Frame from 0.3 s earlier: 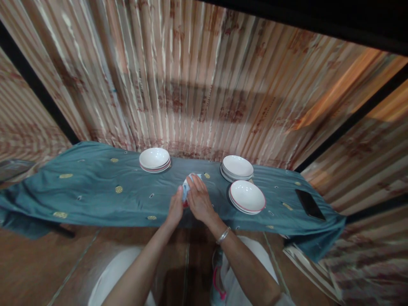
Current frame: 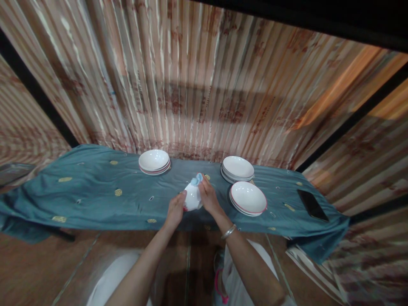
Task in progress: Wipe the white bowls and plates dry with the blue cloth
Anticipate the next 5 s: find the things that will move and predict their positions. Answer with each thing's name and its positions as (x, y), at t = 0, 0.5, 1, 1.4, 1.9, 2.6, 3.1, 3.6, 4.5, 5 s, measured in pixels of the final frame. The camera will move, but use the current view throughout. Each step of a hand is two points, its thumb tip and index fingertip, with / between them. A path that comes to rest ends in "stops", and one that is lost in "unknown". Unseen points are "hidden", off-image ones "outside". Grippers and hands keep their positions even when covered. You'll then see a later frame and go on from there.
light blue cloth: (198, 179) (203, 186) (196, 191) (183, 200) (177, 208) (184, 192) (203, 179) (197, 187) (182, 203) (174, 212)
white bowl with red flowers: (193, 196) (187, 191) (182, 192) (181, 190) (183, 188) (187, 194) (185, 193) (184, 193) stops
left hand: (186, 190)/(190, 196) (176, 186)/(181, 189) (169, 190)/(175, 184) (167, 189)/(175, 184) (172, 186)/(176, 192) (180, 186)/(182, 193) unknown
right hand: (200, 182)/(194, 174) (203, 185)/(193, 185) (189, 196)/(194, 188) (186, 209)/(191, 193) (178, 211)/(170, 199) (190, 188)/(184, 176) (200, 180)/(194, 178) unknown

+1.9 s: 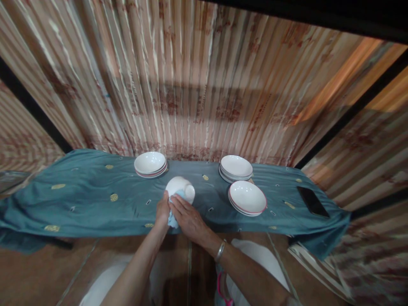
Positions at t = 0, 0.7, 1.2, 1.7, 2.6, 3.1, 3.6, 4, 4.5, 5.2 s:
light blue cloth: (174, 212) (181, 196) (201, 181) (195, 189) (180, 207) (172, 217) (179, 200) (181, 199) (199, 186) (185, 204)
left hand: (168, 189)/(173, 196) (176, 190)/(179, 197) unknown
right hand: (176, 215)/(166, 204) (187, 191)/(181, 179) (198, 182)/(192, 180) unknown

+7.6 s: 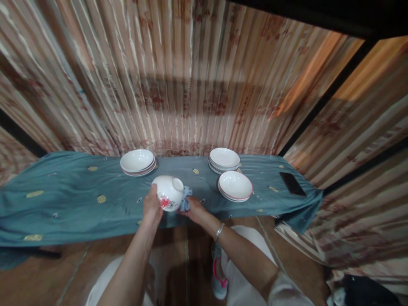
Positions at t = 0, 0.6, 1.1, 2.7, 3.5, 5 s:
light blue cloth: (186, 199) (221, 179) hidden (257, 172) (245, 166) (156, 171)
white bowl with red flowers: (168, 193) (193, 184) (235, 178) (234, 182) (236, 183) (235, 186)
left hand: (157, 183)/(162, 185) (197, 187)/(196, 192) (243, 192)/(240, 192) (246, 197)/(240, 195) (229, 194)/(229, 185) (136, 175)/(125, 167)
right hand: (182, 193)/(182, 197) (221, 175)/(218, 178) unknown

